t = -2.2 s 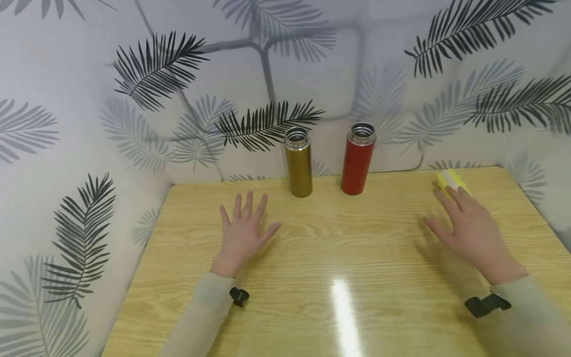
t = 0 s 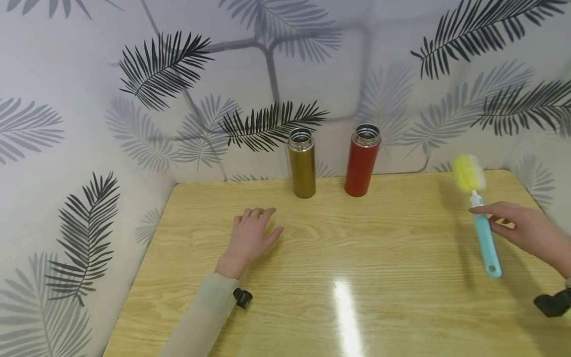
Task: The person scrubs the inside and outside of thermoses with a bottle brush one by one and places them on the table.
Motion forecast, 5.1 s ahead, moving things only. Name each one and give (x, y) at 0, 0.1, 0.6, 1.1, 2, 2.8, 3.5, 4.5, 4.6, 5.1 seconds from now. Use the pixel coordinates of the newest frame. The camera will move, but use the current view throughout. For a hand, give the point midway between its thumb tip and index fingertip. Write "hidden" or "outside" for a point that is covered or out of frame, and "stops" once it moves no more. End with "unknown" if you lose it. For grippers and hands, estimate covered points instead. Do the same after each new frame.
bottle brush with yellow sponge and teal handle: (479, 213) (477, 210) (470, 212) (472, 207) (455, 191) (445, 173) (440, 177) (442, 184) (442, 186) (452, 194)
gold thermos: (302, 166) (302, 166) (302, 166) (302, 166) (302, 166) (302, 166) (303, 166) (312, 186) (315, 190) (322, 205)
left hand: (281, 216) (281, 216) (283, 212) (286, 205) (292, 174) (299, 160) (304, 158) (311, 175) (313, 179) (320, 193)
right hand: (465, 217) (465, 214) (454, 196) (454, 185) (445, 184) (451, 172) stops

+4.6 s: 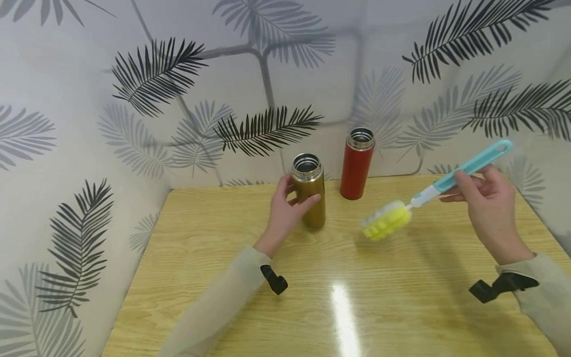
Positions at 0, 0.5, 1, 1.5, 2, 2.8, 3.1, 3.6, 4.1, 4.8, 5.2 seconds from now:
bottle brush with yellow sponge and teal handle: (433, 190) (433, 192) (437, 188) (436, 164) (451, 136) (414, 129) (401, 132) (389, 134) (376, 139) (371, 142) (378, 136)
gold thermos: (310, 193) (318, 209) (329, 218) (332, 219) (331, 217) (331, 218) (331, 218) (331, 219) (332, 219) (332, 220) (322, 210)
left hand: (308, 182) (316, 196) (328, 206) stops
right hand: (443, 174) (442, 176) (446, 169) (455, 144) (480, 113) (443, 100) (425, 102) (409, 100) (394, 107) (384, 111) (395, 106)

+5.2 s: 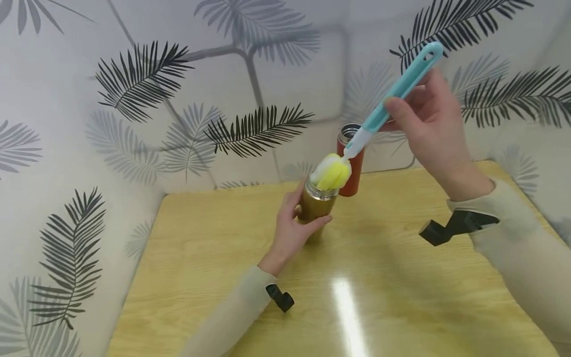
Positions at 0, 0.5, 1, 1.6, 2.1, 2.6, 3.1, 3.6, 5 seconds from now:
bottle brush with yellow sponge and teal handle: (366, 132) (362, 147) (337, 179) (332, 185) (340, 180) (335, 187) (346, 176) (338, 186) (341, 188)
right hand: (381, 101) (378, 119) (355, 155) (357, 154) (374, 147) (357, 163) (379, 144) (358, 160) (354, 171)

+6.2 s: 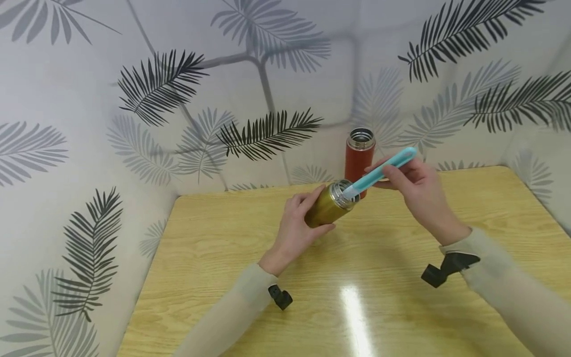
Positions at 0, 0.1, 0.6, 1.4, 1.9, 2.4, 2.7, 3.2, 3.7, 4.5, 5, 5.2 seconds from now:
bottle brush with yellow sponge and teal handle: (353, 189) (361, 185) (377, 178) (409, 159) (420, 156) (429, 143) (414, 146) (406, 146) (406, 149) (408, 160) stops
gold thermos: (324, 208) (323, 209) (324, 211) (318, 210) (316, 209) (308, 207) (308, 208) (310, 209) (306, 205) (303, 201) stops
left hand: (328, 203) (327, 204) (329, 207) (325, 205) (323, 203) (311, 203) (311, 202) (314, 205) (308, 203) (306, 198) stops
right hand: (374, 169) (382, 163) (399, 155) (437, 135) (450, 134) (460, 126) (444, 130) (435, 133) (432, 136) (433, 144) stops

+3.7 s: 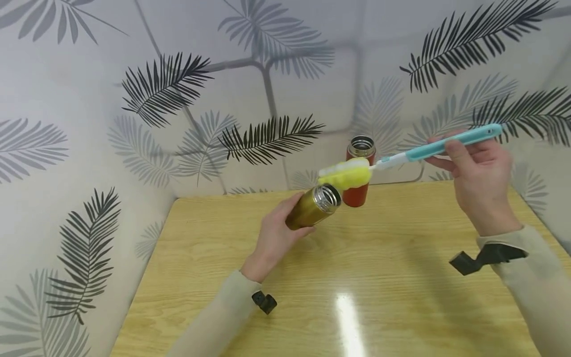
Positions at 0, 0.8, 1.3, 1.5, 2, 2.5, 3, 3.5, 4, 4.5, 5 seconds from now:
bottle brush with yellow sponge and teal handle: (407, 157) (409, 167) (406, 170) (407, 168) (404, 157) (416, 154) (419, 161) (424, 157) (420, 160) (409, 168) (393, 179)
gold thermos: (306, 210) (303, 205) (299, 203) (300, 203) (307, 214) (311, 210) (303, 200) (305, 219) (314, 223) (315, 222) (309, 213)
left hand: (309, 208) (306, 203) (304, 200) (305, 200) (314, 206) (313, 205) (307, 196) (307, 202) (309, 204) (307, 203) (301, 199)
right hand: (432, 144) (434, 152) (433, 150) (434, 149) (434, 143) (440, 141) (449, 147) (457, 143) (452, 154) (444, 161) (430, 185)

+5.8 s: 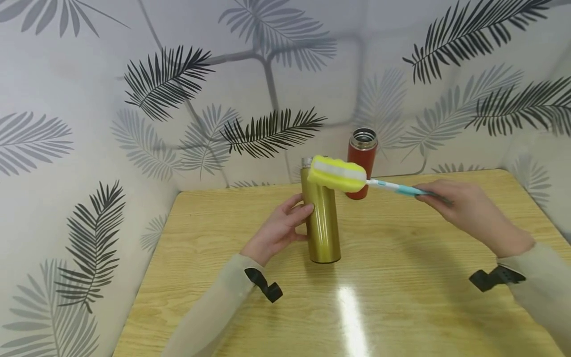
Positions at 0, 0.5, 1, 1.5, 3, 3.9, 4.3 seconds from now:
bottle brush with yellow sponge and teal handle: (393, 186) (387, 208) (390, 226) (396, 190) (386, 224) (395, 182) (386, 204)
gold thermos: (321, 212) (315, 203) (311, 194) (322, 206) (311, 197) (319, 208) (311, 197)
left hand: (311, 198) (305, 193) (299, 184) (312, 194) (300, 190) (312, 198) (304, 190)
right hand: (407, 196) (398, 210) (402, 220) (409, 195) (399, 218) (407, 188) (399, 205)

